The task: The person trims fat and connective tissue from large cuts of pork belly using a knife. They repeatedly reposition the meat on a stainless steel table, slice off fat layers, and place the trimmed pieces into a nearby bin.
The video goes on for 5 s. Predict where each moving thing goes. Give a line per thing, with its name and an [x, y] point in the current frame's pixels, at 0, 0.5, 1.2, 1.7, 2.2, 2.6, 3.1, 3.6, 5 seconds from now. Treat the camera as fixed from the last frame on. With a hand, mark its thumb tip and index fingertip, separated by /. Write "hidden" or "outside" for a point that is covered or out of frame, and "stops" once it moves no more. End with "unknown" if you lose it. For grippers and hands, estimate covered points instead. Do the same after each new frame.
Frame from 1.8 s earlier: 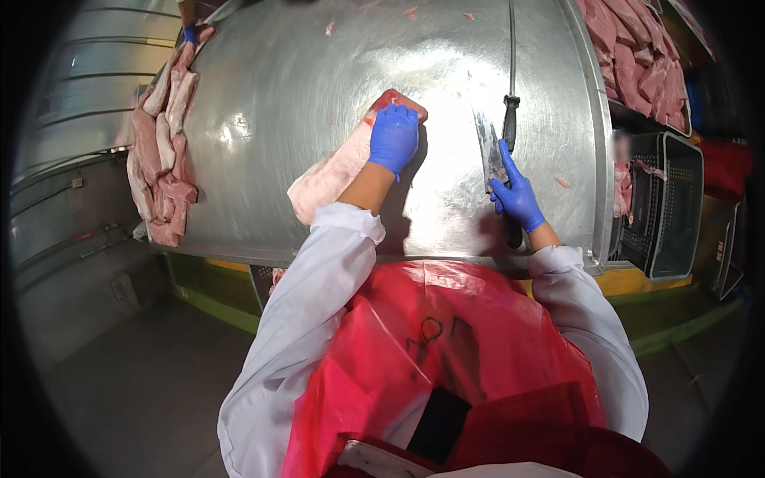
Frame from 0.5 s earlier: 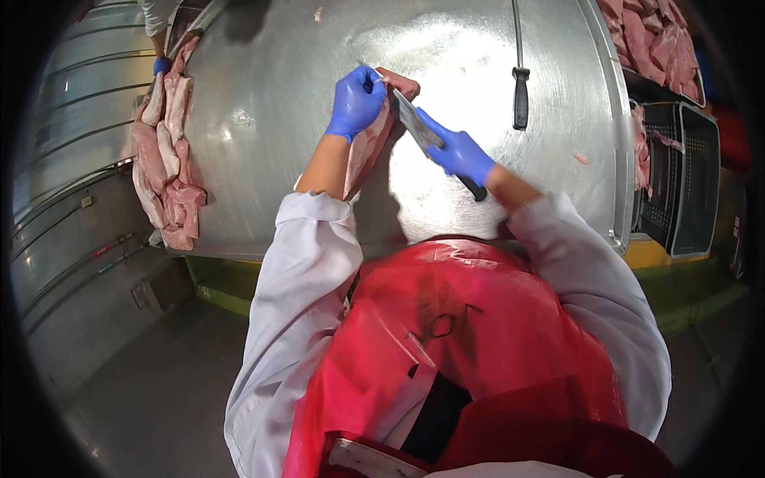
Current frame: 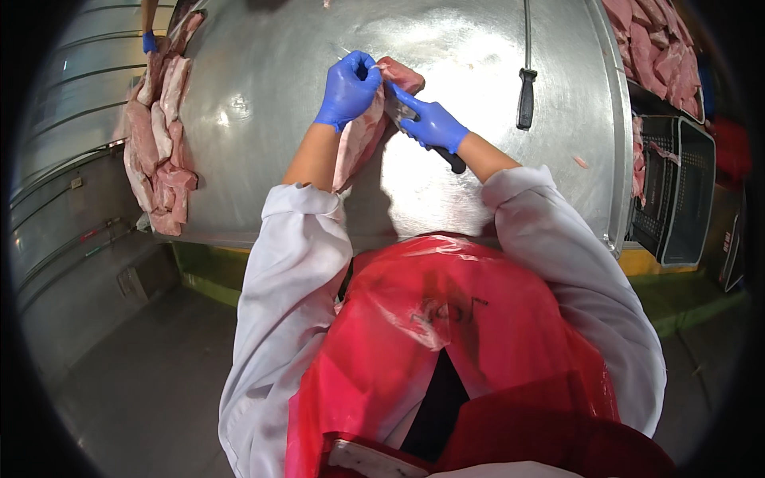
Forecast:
large black-handled knife: [404, 117] [415, 167] [419, 136] [348, 137] [361, 164] [339, 202] [303, 235] [418, 182] [355, 172]
long cut of pork: [368, 123] [368, 129] [364, 125] [364, 130] [358, 132] [344, 144] stops
wide strip of pork fat: [361, 125] [346, 134] [342, 132] [325, 166] [316, 169] [296, 175] [336, 150] [648, 116] hidden
left hand: [375, 69]/[371, 73] [354, 64]/[351, 69] [330, 169]/[319, 150] [357, 134]/[346, 132] [335, 128]/[320, 129] [304, 138]/[289, 145] [384, 149]/[338, 116] unknown
right hand: [411, 134]/[399, 97] [413, 171]/[400, 134] [431, 160]/[419, 120] [385, 178]/[382, 165] [379, 193]/[370, 166] [345, 215]/[331, 182] [336, 248]/[321, 229] [423, 193]/[420, 139] [386, 173]/[354, 160]

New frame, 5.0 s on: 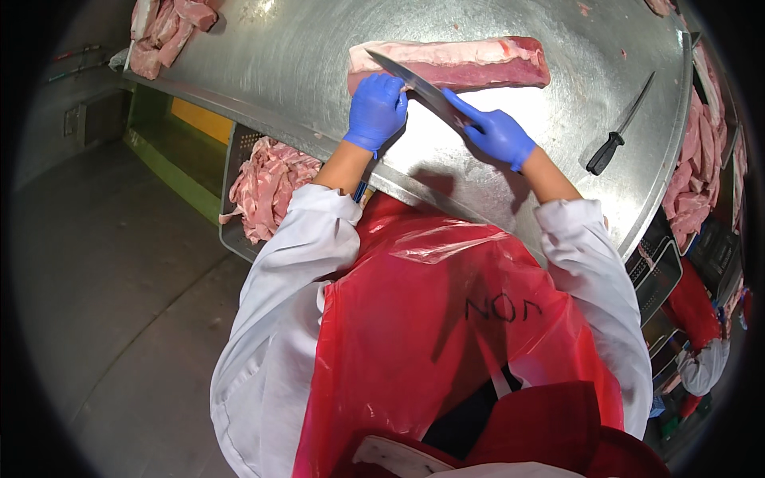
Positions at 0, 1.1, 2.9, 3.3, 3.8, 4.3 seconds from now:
large black-handled knife: [440, 104] [542, 81] [530, 67] [511, 72] [499, 152] [495, 58]
long cut of pork: [448, 65] [448, 65] [447, 67] [454, 67] [446, 71] [432, 67]
left hand: [404, 93]/[401, 86] [261, 128]/[257, 117] [504, 39]/[493, 35] [513, 37]/[503, 34] [470, 23]/[459, 23] [462, 43]/[453, 37]
right hand: [469, 126]/[449, 93] [538, 94]/[562, 68] [523, 74]/[549, 53] [509, 89]/[520, 55] [500, 175]/[511, 134] [494, 75]/[507, 41]

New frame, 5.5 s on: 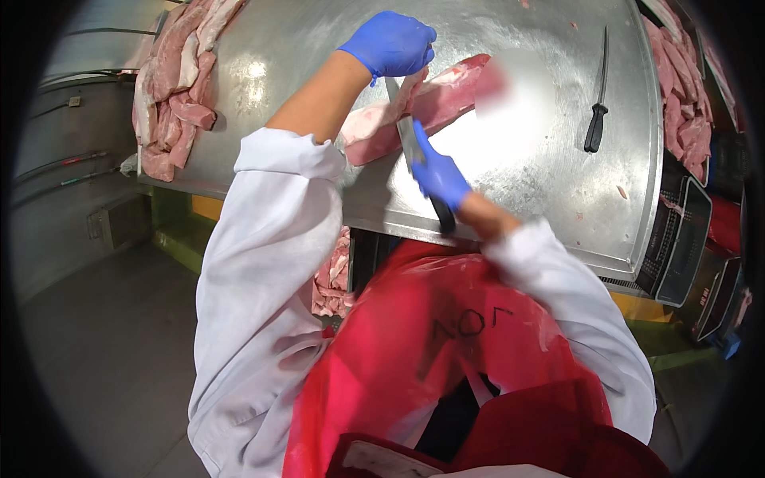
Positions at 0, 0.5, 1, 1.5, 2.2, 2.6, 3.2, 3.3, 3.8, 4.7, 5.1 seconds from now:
large black-handled knife: [414, 151] [394, 152] [359, 147] [380, 136] [473, 66] [492, 91] [559, 192] [574, 151] [490, 102] [467, 153] [469, 186]
long cut of pork: [424, 110] [426, 108] [406, 108] [420, 107] [450, 127] [456, 126] [457, 135] [460, 136] [449, 136] [429, 144] [436, 135]
long strip of pork fat: [388, 105] [356, 112] [310, 110] [731, 251] hidden hidden hidden hidden hidden hidden hidden
thin strip of pork trimming: hidden hidden hidden hidden hidden hidden hidden hidden [441, 96] [421, 106] [415, 98]
left hand: [428, 50]/[419, 47] [392, 49]/[382, 48] [329, 23]/[321, 28] [716, 253]/[711, 208] [437, 189]/[412, 149] [436, 183]/[415, 145] [457, 145]/[428, 129] [473, 106]/[448, 100] [443, 93]/[439, 103] [431, 84]/[423, 90] [422, 80]/[414, 84]
right hand: [417, 163]/[420, 124] [396, 168]/[397, 127] [363, 152]/[365, 113] [414, 157]/[405, 132] [491, 79]/[469, 47] [508, 115]/[489, 78] [567, 222]/[560, 164] [577, 188]/[579, 131] [491, 117]/[497, 78] [480, 161]/[458, 121] [476, 189]/[455, 152]

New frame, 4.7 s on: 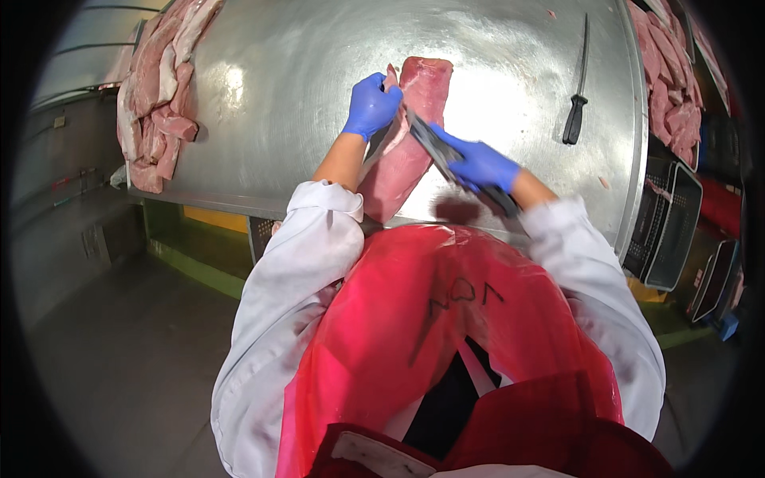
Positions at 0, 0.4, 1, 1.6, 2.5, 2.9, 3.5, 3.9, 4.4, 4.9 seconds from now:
large black-handled knife: [440, 153] [443, 186] [410, 202] [410, 150] [437, 88] [453, 160] [542, 176] [474, 142] [476, 196] [518, 159]
long cut of pork: [406, 141] [412, 133] [409, 134] [413, 121] [411, 134] [423, 154] [456, 169] [449, 169] [448, 171] [458, 171]
thin strip of pork trimming: [393, 108] [385, 102] [364, 138] [673, 255] hidden hidden hidden hidden hidden hidden
left hand: [402, 85]/[395, 91] [390, 84]/[384, 88] [356, 105]/[356, 101] [640, 202]/[649, 149] [388, 162]/[381, 148] [356, 163]/[357, 154] [473, 130]/[467, 128] [461, 128]/[461, 132] [447, 114]/[448, 120] [468, 131]/[462, 132]
right hand: [454, 160]/[431, 121] [450, 188]/[428, 152] [420, 200]/[394, 168] [440, 171]/[436, 144] [440, 95]/[433, 61] [462, 165]/[450, 120] [532, 202]/[560, 154] [480, 163]/[484, 119] [480, 202]/[484, 158] [516, 176]/[538, 137]

